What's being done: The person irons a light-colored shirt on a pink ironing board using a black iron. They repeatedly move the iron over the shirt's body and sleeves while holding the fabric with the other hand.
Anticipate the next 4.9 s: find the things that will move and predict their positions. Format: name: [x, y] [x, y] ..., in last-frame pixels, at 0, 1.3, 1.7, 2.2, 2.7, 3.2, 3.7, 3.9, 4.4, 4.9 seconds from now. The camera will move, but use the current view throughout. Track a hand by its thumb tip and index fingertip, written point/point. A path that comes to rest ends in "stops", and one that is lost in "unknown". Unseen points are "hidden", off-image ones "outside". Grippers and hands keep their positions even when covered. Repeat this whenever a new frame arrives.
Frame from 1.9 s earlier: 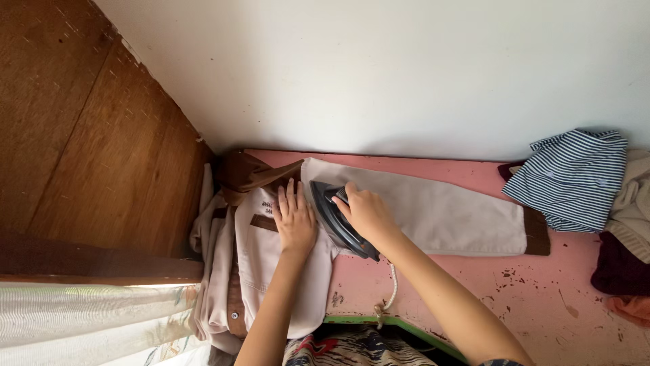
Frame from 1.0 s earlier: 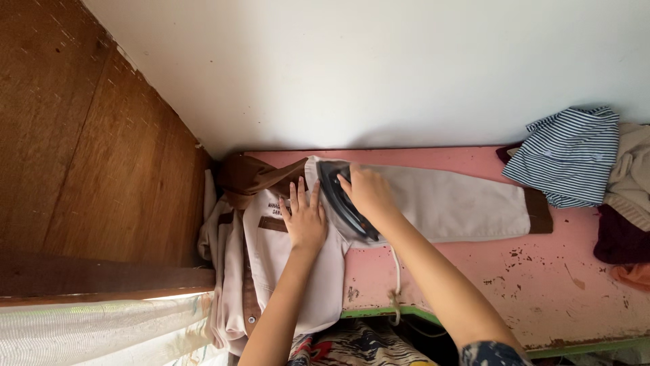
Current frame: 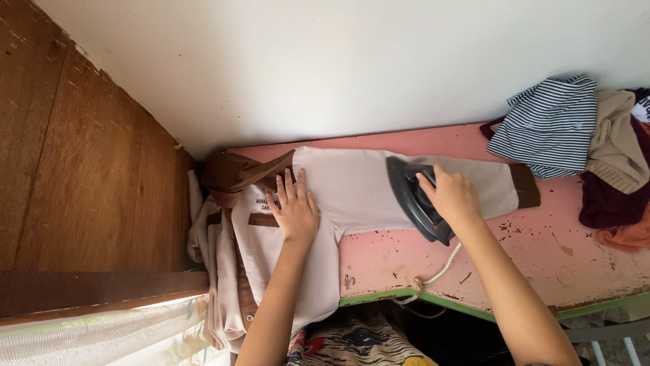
black electric iron: [419, 200] [439, 203] [439, 203] [432, 190] [460, 218] [482, 200] [475, 176] [475, 183] stops
left hand: [308, 194]/[300, 170] [309, 195]/[299, 172] [310, 199]/[302, 173] [410, 193]/[405, 168] [413, 194]/[405, 167] [413, 194]/[404, 166] [414, 195]/[394, 168] [413, 195]/[396, 167] [363, 196]/[336, 172] [300, 209]/[283, 186]
right hand: [420, 177]/[438, 176] [484, 178]/[488, 159] [496, 173]/[498, 169] [433, 165]/[450, 168] [467, 189]/[483, 195] [476, 188]/[493, 177] [466, 153]/[488, 159] [466, 172]/[489, 167] [474, 176]/[492, 163] [468, 169]/[496, 165]

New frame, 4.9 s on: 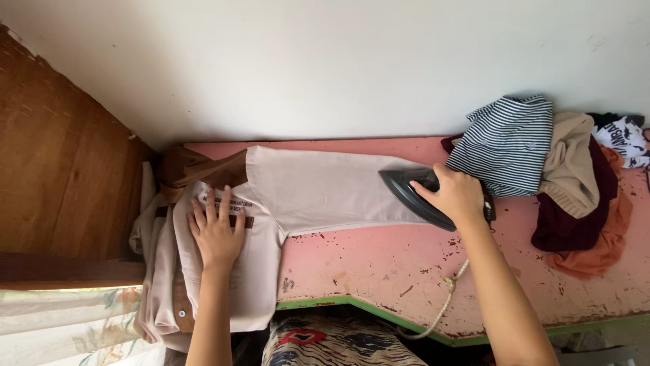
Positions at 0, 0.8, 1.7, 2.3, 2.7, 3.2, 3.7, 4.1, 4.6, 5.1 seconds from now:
black electric iron: [430, 196] [299, 203] [289, 199] [379, 207] [398, 219] [406, 224] [417, 222] [426, 191] [433, 195] [436, 206]
left hand: [242, 211]/[226, 186] [255, 224]/[235, 192] [255, 191]/[245, 165] [257, 190]/[248, 164] [258, 191]/[250, 166] [260, 190]/[252, 165] [317, 199]/[301, 173] [331, 202]/[319, 177] [313, 197]/[292, 175] [246, 211]/[226, 189]
right hand: [413, 182]/[441, 179] [281, 183]/[302, 183] [269, 178]/[289, 170] [368, 181]/[390, 185] [395, 192]/[417, 199] [404, 193]/[426, 202] [411, 206]/[429, 209] [405, 180]/[433, 177] [418, 177]/[446, 183] [414, 201]/[445, 194]

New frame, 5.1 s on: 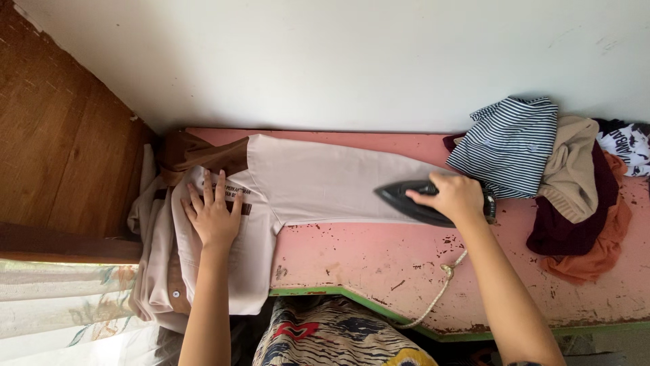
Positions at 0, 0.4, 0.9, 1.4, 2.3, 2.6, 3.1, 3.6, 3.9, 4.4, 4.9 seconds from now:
black electric iron: [430, 200] [410, 195] [315, 196] [306, 190] [267, 183] [262, 182] [262, 176] [288, 197] [338, 211] [371, 192] [391, 184]
left hand: [240, 195]/[221, 172] [251, 198]/[224, 179] [269, 220]/[232, 189] [269, 222]/[231, 188] [262, 226]/[231, 191] [261, 225]/[235, 189] [255, 205]/[232, 176] [245, 164]/[237, 139] [243, 164]/[236, 140] [308, 178]/[304, 152] [308, 174]/[301, 148]
right hand: [407, 194]/[439, 188] [390, 189]/[415, 182] [295, 201]/[321, 186] [283, 180]/[313, 176] [253, 158]/[275, 155] [246, 163]/[265, 151] [248, 153]/[268, 147] [271, 188]/[289, 177] [325, 213]/[341, 200] [356, 195]/[378, 177] [373, 182]/[393, 172]

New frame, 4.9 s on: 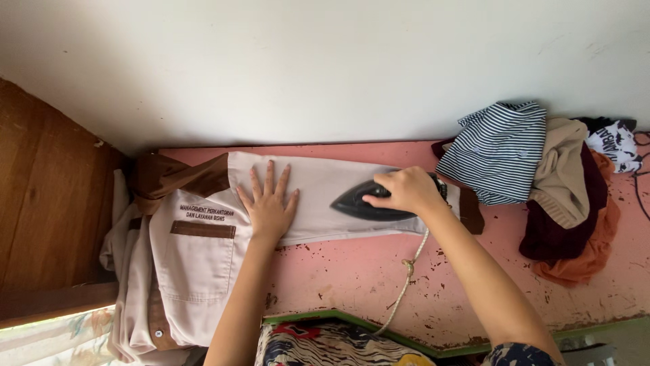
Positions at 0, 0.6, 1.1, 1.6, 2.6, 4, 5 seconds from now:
black electric iron: [383, 198] [386, 204] [404, 202] [421, 204] [416, 207] [432, 215] [380, 196]
left hand: [296, 192]/[287, 166] [292, 189]/[281, 163] [292, 187]/[278, 161] [291, 186]/[273, 160] [235, 198]/[213, 180] [234, 196]/[215, 179] [344, 210]/[348, 181]
right hand: [365, 198]/[385, 186] [367, 205]/[388, 192] [383, 194]/[406, 187] [400, 188]/[423, 180] [397, 197]/[417, 184] [434, 190]/[442, 180] [378, 168]/[385, 161]

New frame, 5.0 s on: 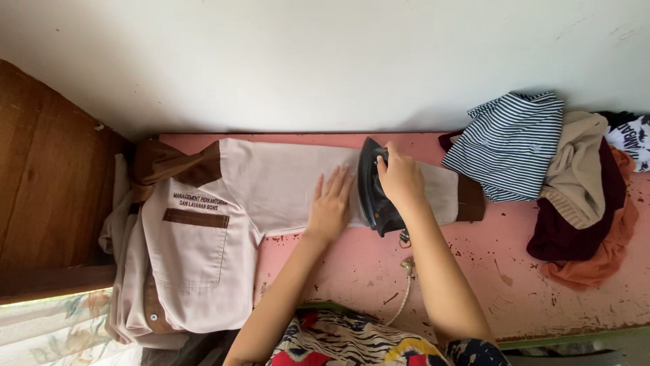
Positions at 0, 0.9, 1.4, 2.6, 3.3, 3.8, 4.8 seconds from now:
black electric iron: [381, 186] [388, 203] [394, 185] [420, 218] [427, 211] [408, 204] [398, 199]
left hand: [344, 200]/[349, 170] [352, 190]/[360, 166] [353, 189]/[360, 166] [350, 190]/[355, 165] [351, 190]/[356, 163] [351, 190]/[354, 164] [219, 194]/[206, 169]
right hand: [379, 157]/[387, 150] [387, 175]/[397, 162] [394, 155]/[405, 145] [424, 190]/[436, 179] [423, 192]/[431, 182] [400, 186]/[416, 186] [387, 173]/[410, 181]

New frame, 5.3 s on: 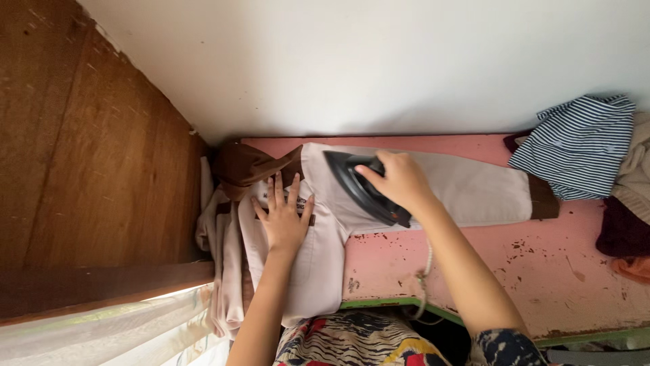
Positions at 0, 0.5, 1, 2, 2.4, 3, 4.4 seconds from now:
black electric iron: [368, 187] [340, 184] [342, 189] [343, 180] [350, 192] [346, 183] [398, 182]
left hand: [311, 199]/[295, 175] [311, 191]/[295, 170] [307, 174]/[299, 149] [305, 174]/[298, 150] [305, 172]/[297, 149] [304, 172]/[296, 148] [320, 167]/[314, 141]
right hand: [359, 169]/[382, 170] [324, 161]/[346, 161] [325, 164]/[346, 168] [322, 155]/[341, 151] [331, 172]/[352, 171] [326, 163]/[346, 155] [380, 161]/[405, 162]

